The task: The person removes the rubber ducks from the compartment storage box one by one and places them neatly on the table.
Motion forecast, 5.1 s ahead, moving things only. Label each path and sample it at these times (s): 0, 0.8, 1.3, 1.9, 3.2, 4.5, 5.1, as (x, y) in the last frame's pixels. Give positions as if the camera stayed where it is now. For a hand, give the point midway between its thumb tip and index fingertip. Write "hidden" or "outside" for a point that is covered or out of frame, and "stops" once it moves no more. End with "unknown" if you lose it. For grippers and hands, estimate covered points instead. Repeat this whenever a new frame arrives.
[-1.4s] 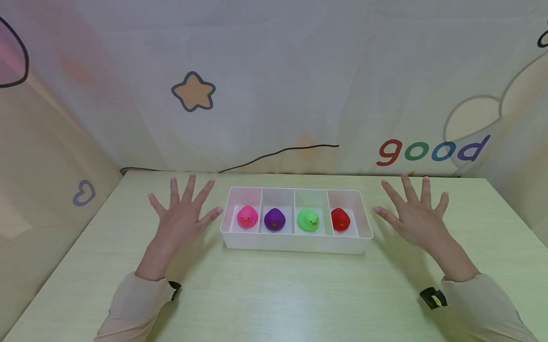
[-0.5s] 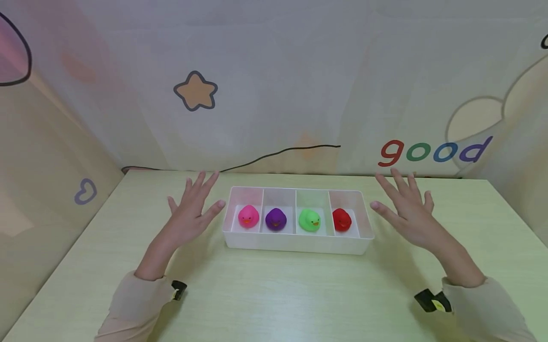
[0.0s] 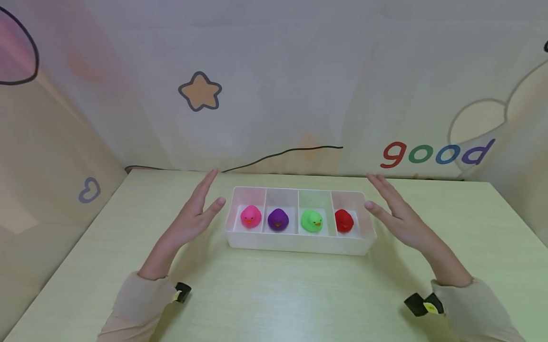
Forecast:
red rubber duck: (344, 221) (344, 221) (344, 221) (344, 221) (344, 221) (379, 211) (396, 231)
left hand: (228, 183) (231, 185) (240, 192) (244, 199) (246, 206) stops
right hand: (363, 188) (358, 195) (354, 201) (344, 209) (338, 218) (380, 211) (395, 230)

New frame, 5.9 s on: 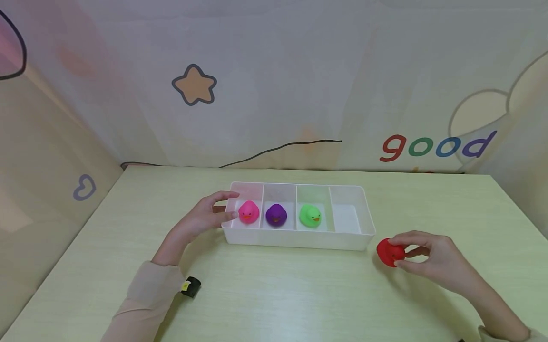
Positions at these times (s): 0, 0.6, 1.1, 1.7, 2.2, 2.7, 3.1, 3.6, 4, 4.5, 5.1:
red rubber duck: (390, 252) (385, 261) (383, 261) (381, 260) stops
right hand: (386, 248) (382, 256) (380, 257) (377, 257) (376, 254) (380, 240) (377, 220) (351, 210) (333, 207) (318, 209) (310, 212)

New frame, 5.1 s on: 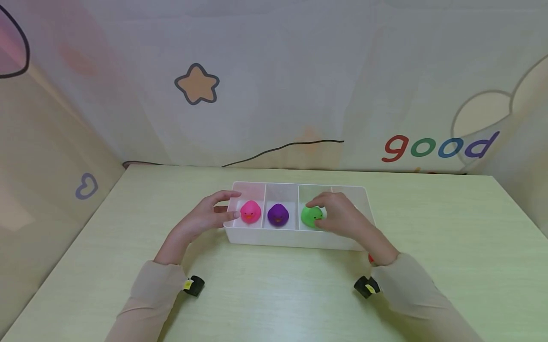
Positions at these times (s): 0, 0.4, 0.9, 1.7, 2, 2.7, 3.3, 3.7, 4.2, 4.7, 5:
green rubber duck: (312, 217) (312, 217) (313, 216) (315, 209) (327, 211) (356, 218) (386, 226) (401, 236) (408, 246) (412, 254) (412, 258)
right hand: (312, 212) (312, 214) (313, 212) (316, 208) (327, 208) (355, 215) (383, 223) (397, 231) (403, 240) (405, 249) (405, 252)

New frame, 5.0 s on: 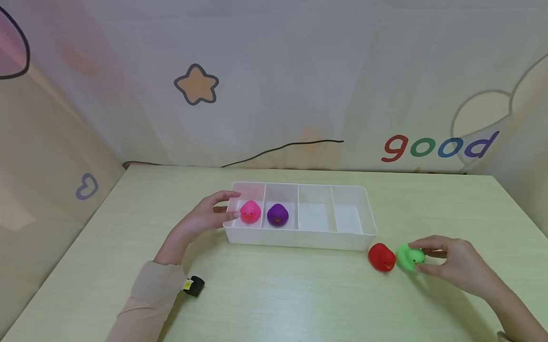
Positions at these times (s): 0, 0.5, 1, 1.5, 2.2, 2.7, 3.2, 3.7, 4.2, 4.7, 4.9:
right hand: (405, 252) (403, 256) (403, 257) (402, 247) (375, 230) (345, 221) (318, 214) (293, 210) (282, 210) (276, 213) (276, 213)

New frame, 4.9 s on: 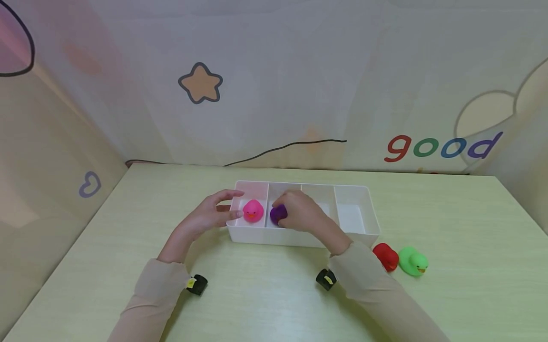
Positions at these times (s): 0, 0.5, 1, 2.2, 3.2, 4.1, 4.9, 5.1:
purple rubber duck: (279, 216) (279, 215) (281, 210) (324, 211) (382, 240) (395, 277) (395, 288) (395, 288)
right hand: (278, 213) (279, 212) (282, 209) (327, 211) (381, 242) (391, 274) (391, 284) (391, 284)

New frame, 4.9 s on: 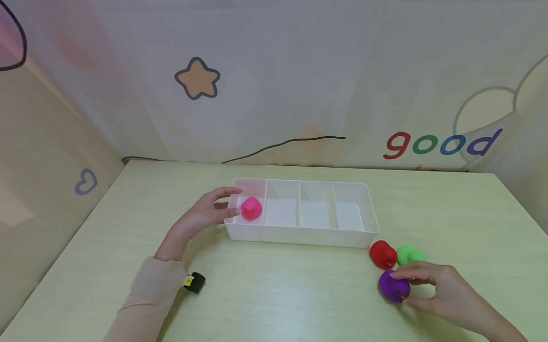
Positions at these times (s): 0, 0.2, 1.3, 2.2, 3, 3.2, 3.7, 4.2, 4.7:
right hand: (390, 281) (390, 282) (389, 273) (338, 240) (291, 215) (281, 209) (263, 199) (257, 196) (249, 200)

